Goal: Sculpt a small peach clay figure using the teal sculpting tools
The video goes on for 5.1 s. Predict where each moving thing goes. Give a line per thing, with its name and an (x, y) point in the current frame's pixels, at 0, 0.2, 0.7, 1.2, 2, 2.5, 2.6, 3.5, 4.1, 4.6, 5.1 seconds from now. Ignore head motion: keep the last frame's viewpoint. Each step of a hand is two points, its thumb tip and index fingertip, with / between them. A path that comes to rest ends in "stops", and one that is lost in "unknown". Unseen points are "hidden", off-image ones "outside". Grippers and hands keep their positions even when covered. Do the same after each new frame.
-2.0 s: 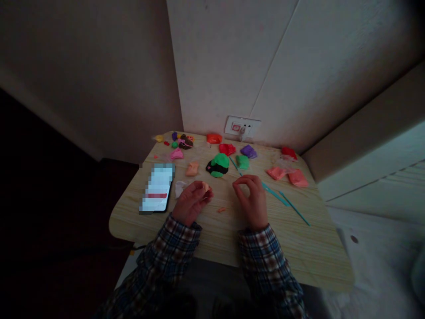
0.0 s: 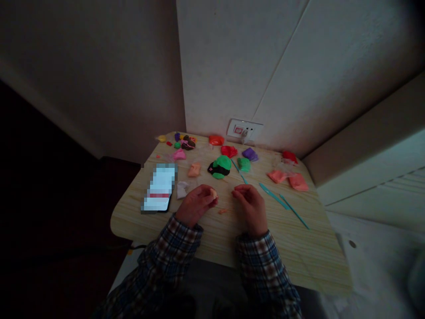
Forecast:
right hand: (234, 191)/(236, 190) (232, 192)/(232, 190) (233, 192)/(233, 196) (234, 192)/(233, 200) (236, 192)/(233, 196) (237, 190)/(233, 196) (237, 190)/(234, 195) (222, 200)/(218, 198) (219, 203)/(213, 197) (226, 204)/(219, 192) (225, 208)/(215, 194)

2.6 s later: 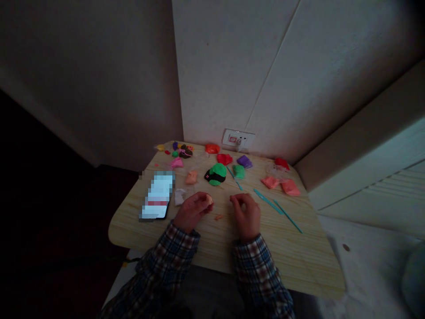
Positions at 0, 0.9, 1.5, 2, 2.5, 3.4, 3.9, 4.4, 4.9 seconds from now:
right hand: (232, 196)/(230, 201) (218, 205)/(214, 204) (215, 208)/(209, 202) (222, 209)/(214, 198) (220, 213)/(210, 199) (224, 215)/(214, 198) (226, 217)/(213, 202) (250, 203)/(246, 201) (232, 205)/(230, 206)

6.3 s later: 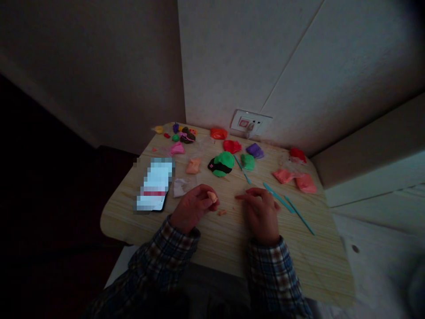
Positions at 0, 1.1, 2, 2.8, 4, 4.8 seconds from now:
tiny peach clay piece: (237, 198) hidden hidden (248, 201) hidden hidden
right hand: (248, 201)/(237, 198) (259, 218)/(240, 203) (256, 215)/(244, 202) (250, 199)/(251, 202) unknown

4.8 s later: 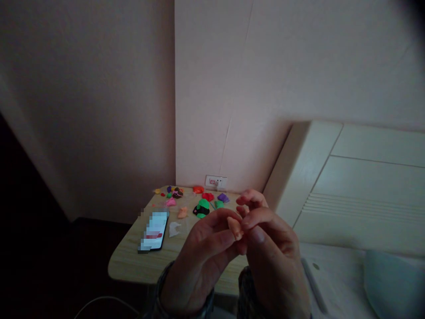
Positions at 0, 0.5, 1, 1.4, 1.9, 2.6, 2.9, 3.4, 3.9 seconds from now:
peach clay figure: (234, 228) (226, 221) (223, 222) (225, 222) (228, 228) (191, 210) (206, 220) (217, 230) (221, 231)
left hand: (235, 230)/(241, 228) (231, 225)/(226, 219) (233, 226)/(225, 219) (231, 225)/(225, 220) (236, 230)/(231, 225) (195, 211)/(196, 212) (210, 222)/(211, 215) (219, 235)/(221, 226) (225, 233)/(222, 232)
right hand: (247, 224)/(243, 230) (235, 226)/(237, 228) (228, 227)/(228, 227) (236, 227)/(234, 224) (235, 225)/(233, 214) (214, 236)/(215, 235) (215, 230)/(217, 234) (247, 224)/(243, 228) (240, 223)/(238, 229)

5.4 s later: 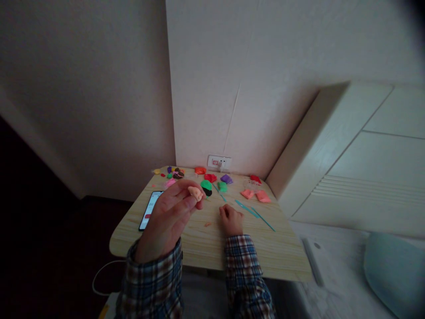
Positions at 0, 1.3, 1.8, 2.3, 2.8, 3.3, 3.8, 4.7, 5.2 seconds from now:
peach clay figure: (196, 192) (194, 191) (194, 191) (192, 191) (192, 192) (195, 192) (200, 196) (207, 196) (221, 205)
tiny peach clay piece: hidden hidden hidden hidden hidden hidden (219, 205) (226, 200) (246, 215)
left hand: (198, 196)/(200, 192) (195, 194)/(199, 188) (194, 195)/(198, 188) (193, 196)/(196, 190) (193, 194)/(195, 191) (196, 196)/(199, 192) (201, 198)/(202, 196) (209, 198)/(206, 201) (226, 209)/(227, 205)
right hand: (218, 209)/(221, 206) (219, 210)/(219, 214) (217, 210)/(218, 214) (219, 210)/(218, 213) (223, 212)/(218, 210) (218, 213)/(217, 214) (222, 201)/(222, 200) (230, 199)/(231, 194) (250, 210)/(245, 219)

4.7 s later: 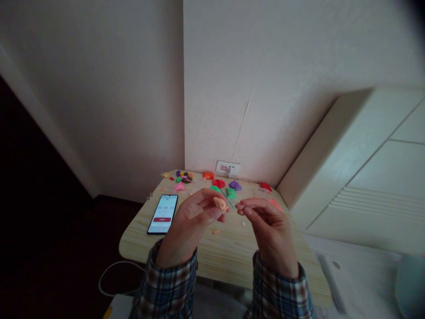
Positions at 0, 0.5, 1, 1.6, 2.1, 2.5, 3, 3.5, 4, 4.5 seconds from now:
peach clay figure: (221, 205) (237, 216) (244, 228) (258, 240) (262, 243) (265, 246) (262, 244) (267, 252) stops
tiny peach clay piece: (239, 209) (265, 230) (265, 234) (270, 247) (271, 246) (271, 246) (271, 245) (276, 253) stops
left hand: (223, 208)/(220, 211) (243, 221)/(243, 216) (251, 234)/(251, 225) (264, 252)/(271, 236) (263, 250)/(266, 234) (267, 259)/(266, 237) (261, 252)/(263, 234) (265, 257)/(274, 240) (273, 260)/(267, 244) (273, 257)/(267, 242)
right hand: (243, 209)/(244, 203) (270, 225)/(264, 234) (270, 231)/(261, 235) (280, 242)/(274, 246) (276, 245)/(271, 248) (274, 248)/(274, 248) (278, 241)/(270, 243) (283, 249)/(274, 251) (282, 250)/(272, 249) (285, 248)/(276, 250)

